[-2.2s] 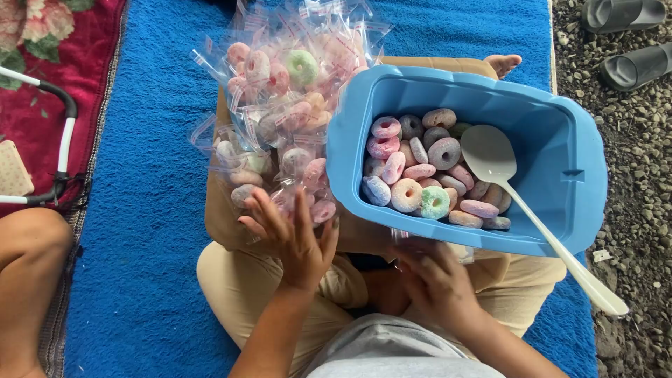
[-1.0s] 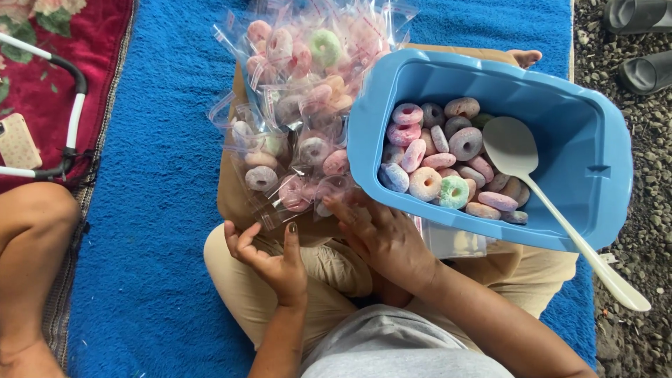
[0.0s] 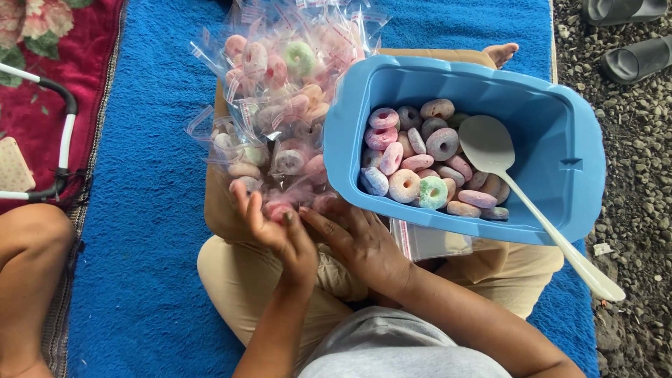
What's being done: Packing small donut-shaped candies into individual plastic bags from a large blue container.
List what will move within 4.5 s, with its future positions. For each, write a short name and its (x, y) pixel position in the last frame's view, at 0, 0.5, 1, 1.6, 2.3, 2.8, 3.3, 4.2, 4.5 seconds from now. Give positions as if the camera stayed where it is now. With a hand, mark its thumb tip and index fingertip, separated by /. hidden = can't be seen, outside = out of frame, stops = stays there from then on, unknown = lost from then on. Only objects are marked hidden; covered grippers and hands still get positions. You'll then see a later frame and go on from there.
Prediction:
small clear zip bag: hidden hidden hidden (421, 240) (446, 247) (458, 281) (463, 303) (429, 286) (432, 299)
left hand: (289, 212)/(254, 191) (278, 247)/(215, 221) (367, 291)/(358, 291) (420, 284)/(426, 266) (439, 263)/(433, 236) (453, 293)/(452, 267) (460, 308)/(459, 299) (444, 349)/(439, 281) (456, 329)/(461, 280)
right hand: (317, 235)/(296, 210) (321, 237)/(298, 216) (436, 265)/(433, 247) (440, 254)/(448, 246) (475, 263)/(478, 260) (489, 270)/(482, 268) (480, 311)/(487, 301) (449, 281)/(446, 280) (448, 288)/(444, 286)

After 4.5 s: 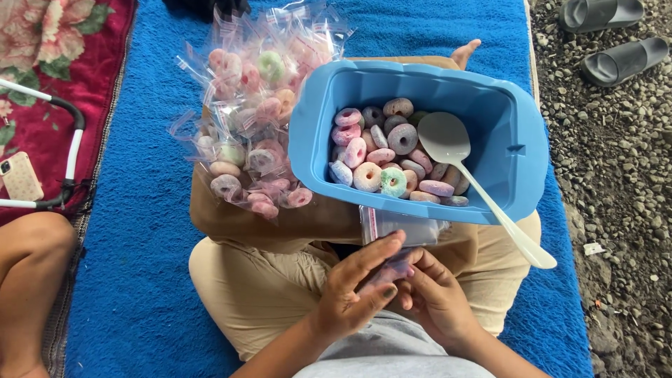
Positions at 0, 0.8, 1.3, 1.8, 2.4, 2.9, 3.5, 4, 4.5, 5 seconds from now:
white plastic spoon: (475, 186) (475, 186) (475, 186) (475, 186) (475, 186) (475, 186) (475, 186) (475, 186) (522, 154) (513, 140)
small clear zip bag: (386, 273) (387, 267) (402, 206) (393, 197) (386, 211) (393, 218) (395, 202) (360, 179) (348, 148) (328, 134)
left hand: (395, 292)/(397, 245) (375, 262)/(389, 228) (376, 180)/(379, 147) (373, 157)/(367, 105) (362, 164)/(370, 133) (394, 185)/(400, 156) (401, 205)/(398, 167) (358, 150)/(345, 110) (334, 115)/(318, 92) (305, 109)/(286, 85)
right hand: (410, 269)/(407, 267) (448, 280)/(385, 253) (526, 333)/(468, 286) (452, 253)/(444, 231) (432, 252)/(413, 231) (418, 238)/(409, 222) (426, 235)/(443, 222) (530, 300)/(520, 296) (575, 190)/(609, 159) (560, 211)/(574, 193)

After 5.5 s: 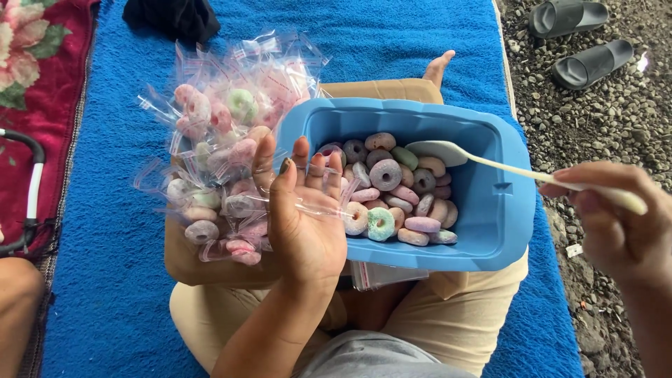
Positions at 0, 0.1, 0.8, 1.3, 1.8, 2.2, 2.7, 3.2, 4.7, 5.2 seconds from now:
white plastic spoon: (509, 169) (505, 167) (529, 169) (431, 167) (496, 159) (427, 180) (531, 186) (515, 177) hidden (530, 191)
small clear zip bag: (313, 200) (315, 198) (286, 208) (274, 208) (273, 209) (284, 201) (282, 201) (316, 194) (350, 248) (320, 295)
pale purple donut candy: (385, 174) (385, 174) (385, 174) (385, 174) (385, 174) (385, 174) (385, 174) (415, 205) hidden (315, 303)
left hand: (290, 172)/(268, 137) (291, 169)/(269, 136) (258, 178)/(238, 142) (232, 189)/(203, 151) (232, 191)/(206, 154) (250, 186)/(222, 149) (248, 188)/(221, 151) (289, 167)/(277, 133) (336, 255)/(302, 194) (287, 322)/(277, 250)
right hand: (582, 190)/(570, 168) (577, 186)/(562, 167) outside/(636, 192) (528, 193)/(509, 176) (642, 186)/(602, 166) (500, 187)/(493, 174) (669, 221)/(626, 211) (622, 158)/(600, 156) unknown

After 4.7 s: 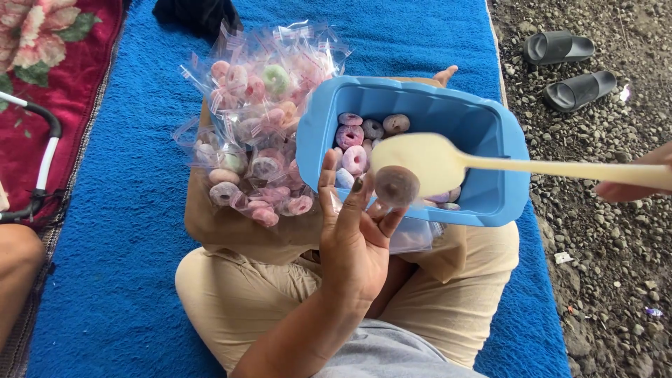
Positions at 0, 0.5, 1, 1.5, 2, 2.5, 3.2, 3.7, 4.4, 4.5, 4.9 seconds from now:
white plastic spoon: hidden (519, 162) (463, 190) stops
small clear zip bag: (368, 200) (340, 234) (358, 266) (358, 262) (368, 280) (385, 274) (246, 82) (276, 100) (284, 106) stops
pale purple donut candy: hidden (337, 238) (360, 277) (365, 273) (356, 285) (377, 274) (251, 85) (281, 102) (287, 108) stops
bagged bright pink donut candy: (262, 213) (262, 213) (262, 213) (262, 213) (262, 213) (262, 213) (262, 213) (262, 213) (244, 223) (244, 232) (281, 255)
bagged pink donut candy: (297, 206) (297, 206) (297, 206) (297, 206) (297, 206) (297, 206) (297, 206) (297, 206) (299, 220) (302, 236) (280, 218)
bagged pale pink donut candy: (275, 195) (275, 195) (275, 195) (275, 195) (275, 195) (275, 195) (275, 195) (275, 195) (274, 206) (277, 214) (267, 191)
left hand: (361, 190)/(329, 151) (316, 244)/(304, 196) (338, 280)/(321, 231) (346, 285)/(329, 223) (357, 294)/(345, 263) (356, 282)/(354, 276) (213, 64)/(205, 55) (259, 88)/(249, 62) (353, 285)/(339, 283) (337, 270)/(328, 269) (269, 207)/(261, 202)

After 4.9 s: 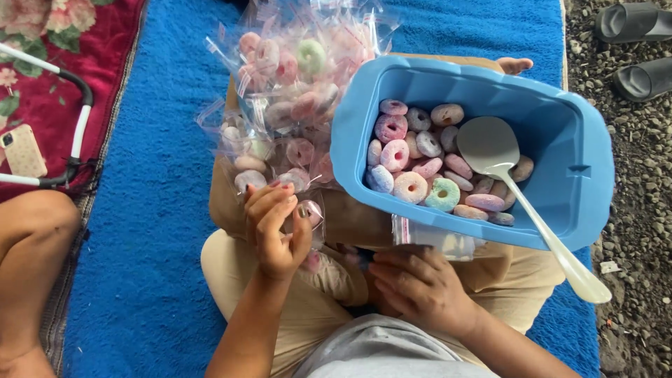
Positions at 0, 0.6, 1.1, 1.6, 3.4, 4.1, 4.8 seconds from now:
bagged bright pink donut candy: (310, 260) hidden hidden (332, 272) (275, 205) (277, 204) (278, 200)
left hand: (299, 205)/(292, 201) (332, 275)/(333, 266) (328, 249)/(313, 239) (328, 280)/(328, 262) (286, 207)/(249, 194) (298, 201)/(265, 186) (289, 200)/(264, 188)
right hand: (379, 287)/(374, 270) (374, 267)/(385, 260) (371, 264)/(379, 254) (378, 263)/(379, 255) (315, 171)/(307, 173) (332, 236)/(310, 229) (332, 232)/(318, 216)

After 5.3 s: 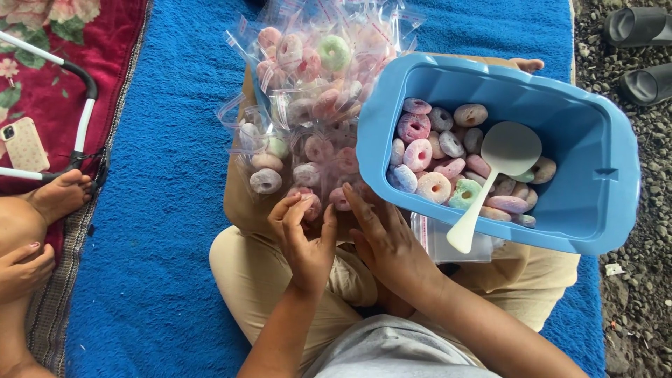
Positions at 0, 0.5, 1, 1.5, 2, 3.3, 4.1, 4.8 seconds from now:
white plastic spoon: (491, 181) (491, 181) (491, 181) (491, 181) (491, 181) (491, 181) (581, 183) (533, 141)
small clear zip bag: hidden hidden (435, 242) (440, 244) (447, 271) (476, 315) (389, 195) (424, 100)
left hand: (335, 205)/(312, 198) (329, 225)/(316, 222) (405, 269)/(399, 265) (416, 260)/(414, 259) (421, 289)/(419, 259) (462, 322)/(465, 303) (405, 213)/(388, 183) (434, 122)/(408, 94)
right hand: (353, 226)/(341, 188) (375, 252)/(365, 213) (440, 259)/(448, 238) (459, 249)/(458, 237) (470, 291)/(466, 286) (502, 325)/(500, 308) outside (597, 186)/(579, 159)

